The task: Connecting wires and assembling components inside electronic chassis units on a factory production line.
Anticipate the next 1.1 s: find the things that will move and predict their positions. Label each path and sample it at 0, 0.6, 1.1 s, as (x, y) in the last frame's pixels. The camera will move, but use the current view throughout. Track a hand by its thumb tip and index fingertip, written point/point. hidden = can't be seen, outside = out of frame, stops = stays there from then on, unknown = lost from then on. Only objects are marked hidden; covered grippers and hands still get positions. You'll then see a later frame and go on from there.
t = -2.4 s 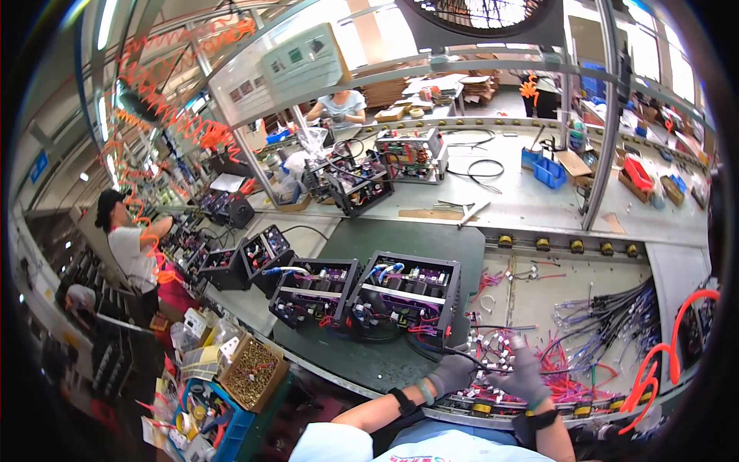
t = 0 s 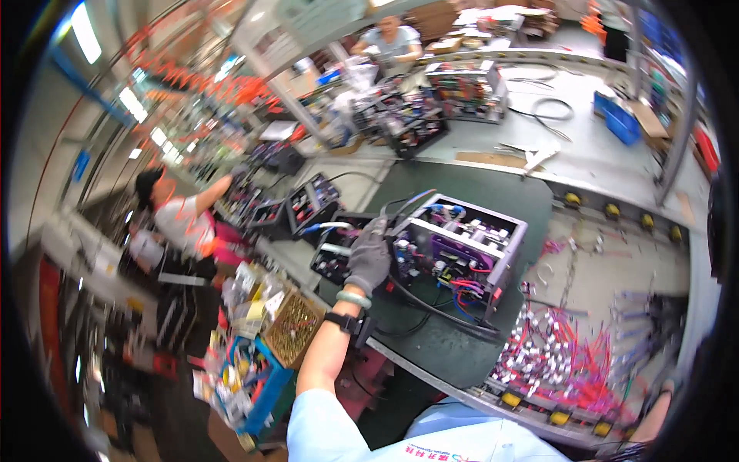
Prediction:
black power cable: (425, 306) (394, 270) (444, 314)
light gray conveyor pallet: (700, 312) (640, 308) (628, 307)
left hand: (380, 239)/(382, 219) (381, 226)/(379, 209) (465, 241)/(472, 209)
right hand: (683, 338)/(688, 333) (546, 349)/(556, 340) (535, 417)/(551, 397)

